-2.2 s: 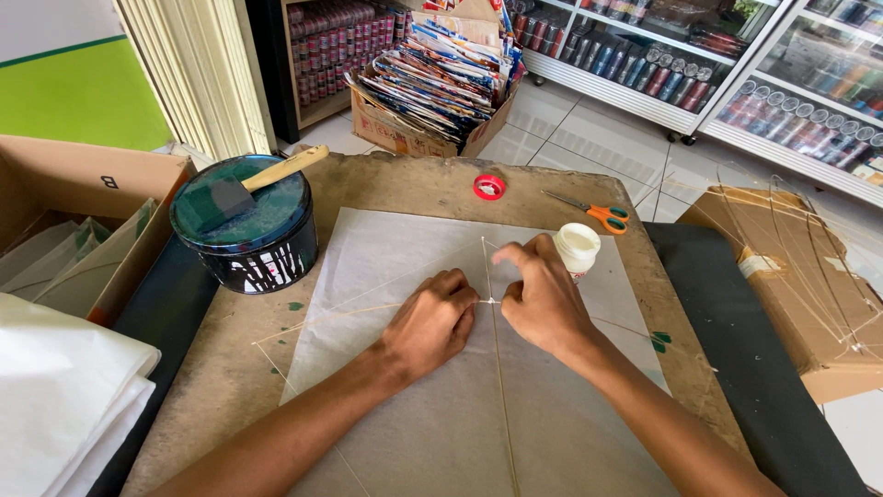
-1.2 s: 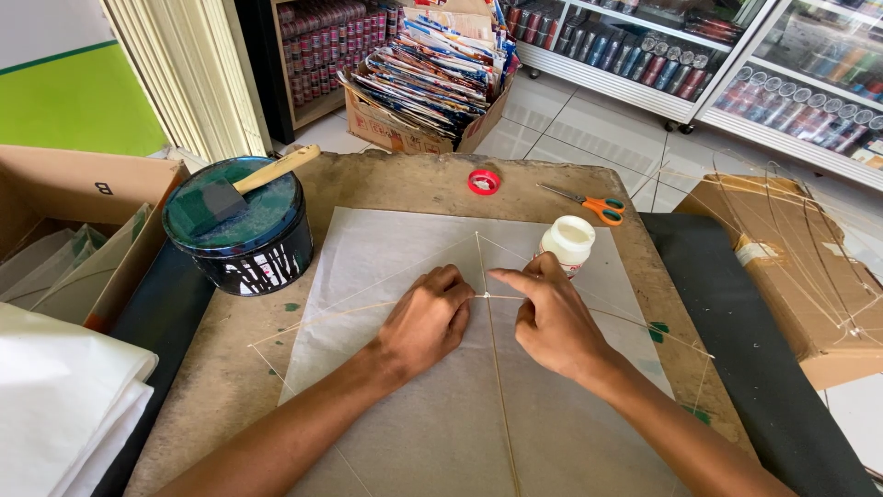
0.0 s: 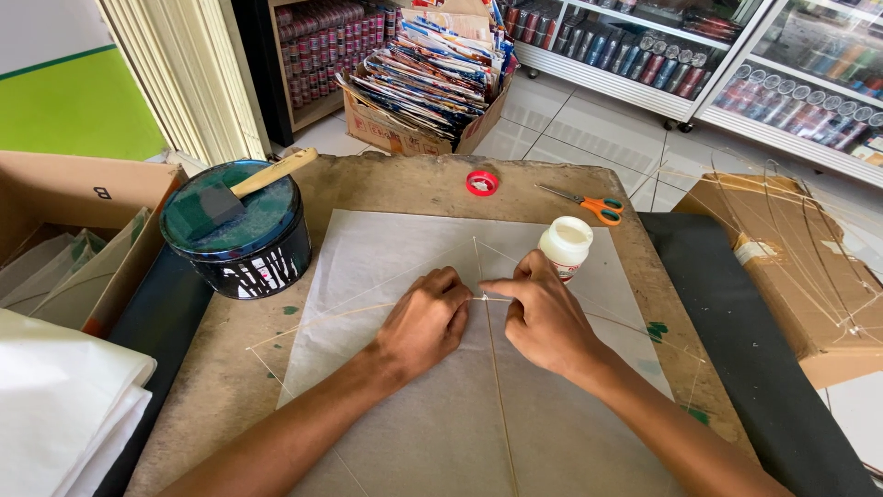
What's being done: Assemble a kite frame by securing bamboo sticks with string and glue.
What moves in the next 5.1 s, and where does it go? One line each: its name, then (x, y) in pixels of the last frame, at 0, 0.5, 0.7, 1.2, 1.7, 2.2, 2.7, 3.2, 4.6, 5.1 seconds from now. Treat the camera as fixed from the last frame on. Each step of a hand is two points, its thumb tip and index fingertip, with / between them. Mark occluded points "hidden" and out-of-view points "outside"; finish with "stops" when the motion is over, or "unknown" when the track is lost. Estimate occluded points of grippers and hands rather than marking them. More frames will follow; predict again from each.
right hand: (521, 309)/(485, 287) (528, 331)/(492, 314) (524, 327)/(486, 303) (557, 265)/(570, 236) (540, 267)/(559, 244) (533, 302)/(534, 268) (514, 317)/(488, 293) (516, 318)/(487, 290) (526, 327)/(489, 307) (527, 327)/(486, 297)

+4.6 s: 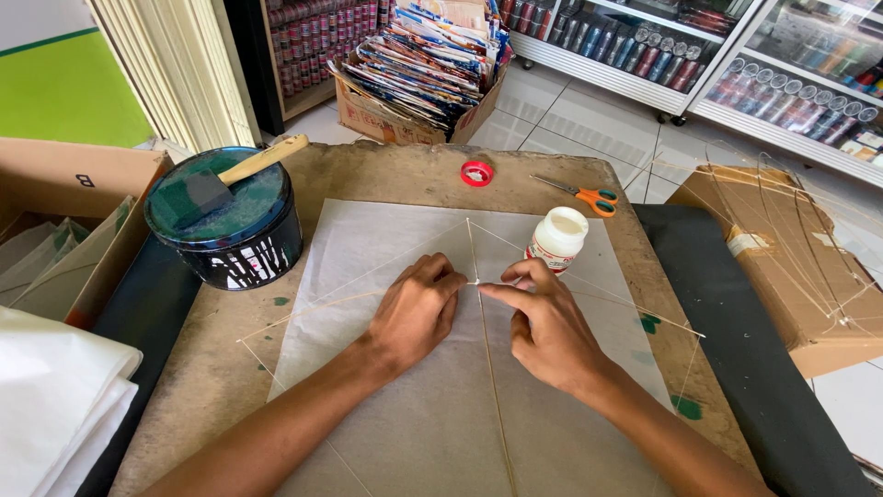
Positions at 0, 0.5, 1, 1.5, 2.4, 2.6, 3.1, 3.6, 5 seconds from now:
right hand: (522, 318)/(485, 298) (522, 318)/(482, 288) (524, 320)/(482, 295) (526, 328)/(481, 316) (532, 323)/(483, 295) (533, 332)/(479, 306) (530, 327)/(484, 298) (531, 329)/(480, 308) (518, 331)/(492, 303)

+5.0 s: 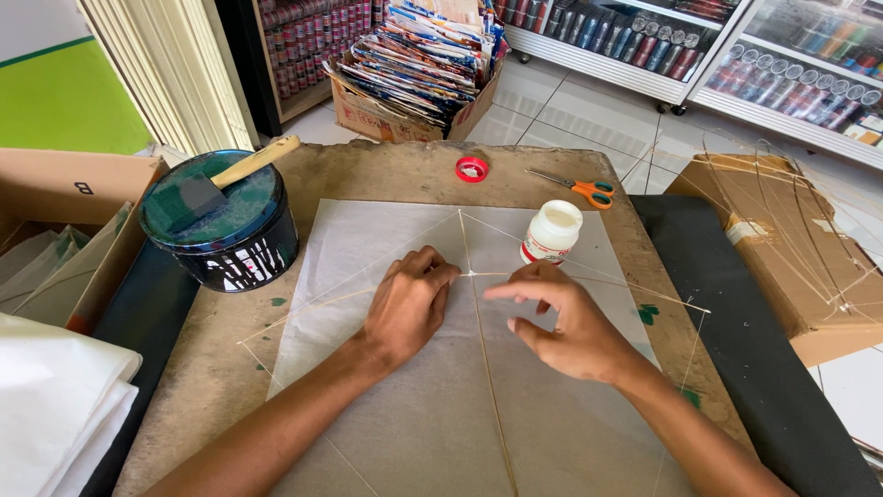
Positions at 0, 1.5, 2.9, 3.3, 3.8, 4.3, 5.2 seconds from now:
bamboo and string kite frame: (470, 273) (469, 274) (472, 261) (478, 259) stops
white glue jar with red label: (550, 233) (549, 237) (528, 278) stops
left hand: (441, 282)/(456, 282) (437, 281)/(449, 278) (441, 267)/(447, 266) (434, 266)/(449, 262) (431, 266)/(451, 259) stops
right hand: (513, 326)/(487, 299) (537, 259)/(571, 186) (515, 299)/(531, 266) (514, 295)/(530, 273) (516, 297)/(529, 281) (518, 298)/(534, 264) (512, 338)/(493, 315)

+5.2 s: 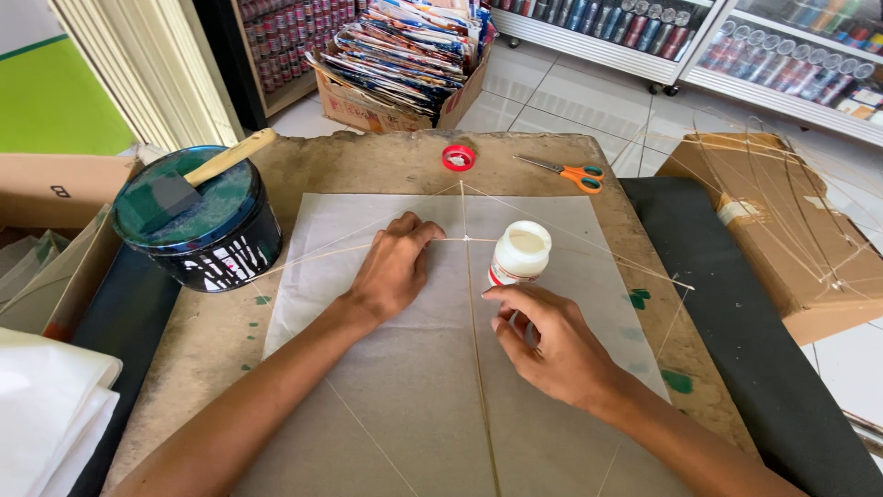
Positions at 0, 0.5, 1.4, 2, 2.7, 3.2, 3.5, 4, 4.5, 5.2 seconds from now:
right hand: (503, 322)/(483, 300) (494, 314)/(476, 285) (495, 316)/(467, 293) (500, 332)/(469, 310) (496, 337)/(471, 311) (476, 334)/(466, 276) (478, 335)/(464, 293) (500, 341)/(474, 298) (498, 334)/(464, 316) (493, 333)/(466, 296)

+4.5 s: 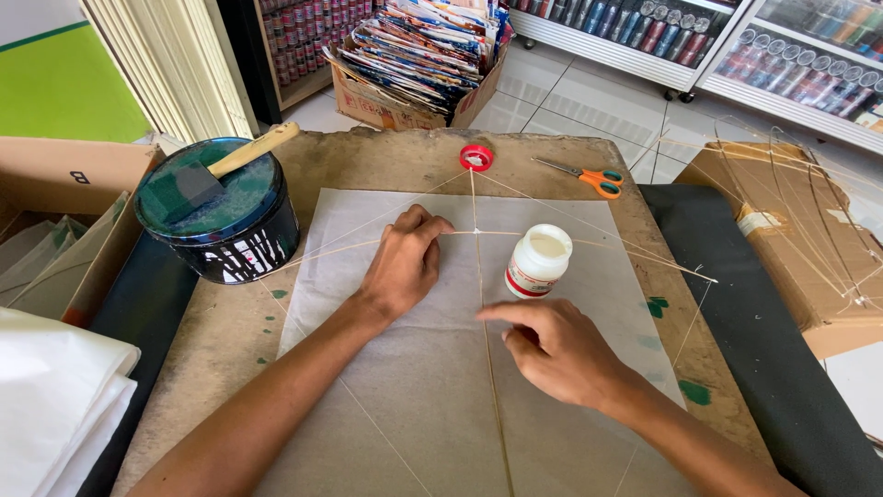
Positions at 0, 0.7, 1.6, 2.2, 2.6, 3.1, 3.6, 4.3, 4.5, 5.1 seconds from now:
right hand: (513, 336)/(479, 316) (508, 334)/(481, 296) (519, 354)/(483, 328) (525, 364)/(477, 313) (514, 378)/(494, 374) (489, 325)/(480, 279) (502, 394)/(495, 400) (544, 290)/(556, 246) (518, 279)/(538, 247) (527, 283)/(547, 243)

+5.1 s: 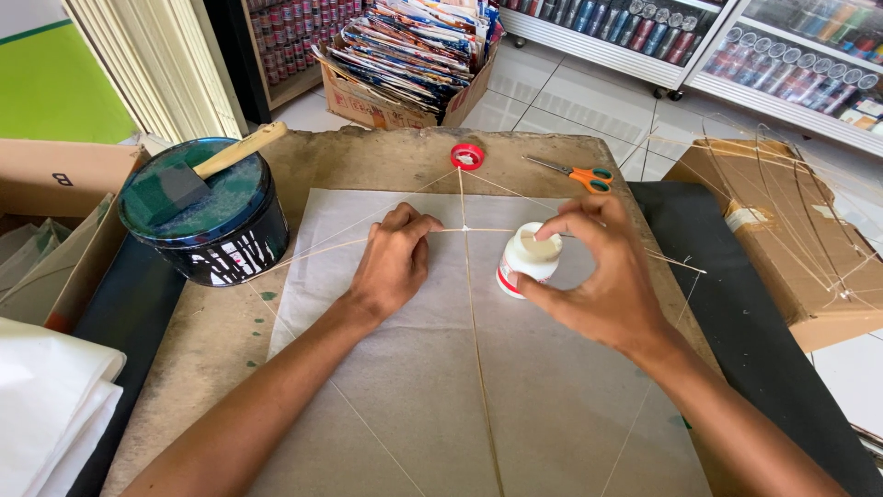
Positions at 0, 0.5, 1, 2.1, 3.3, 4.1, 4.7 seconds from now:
bamboo and string kite frame: (465, 229) (465, 222) (463, 224) (461, 223) (465, 224) (461, 222) (472, 208)
left hand: (419, 240)/(441, 234) (412, 238)/(443, 226) (411, 239)/(442, 227) (410, 239)/(440, 226) (412, 237)/(441, 224) (409, 239)/(441, 224) (420, 214)/(449, 210)
right hand: (519, 281)/(539, 240) (489, 382)/(479, 347) (507, 378)/(491, 382) (509, 377)/(471, 330) (513, 346)/(466, 312) (519, 378)/(478, 377) (498, 388)/(496, 334)

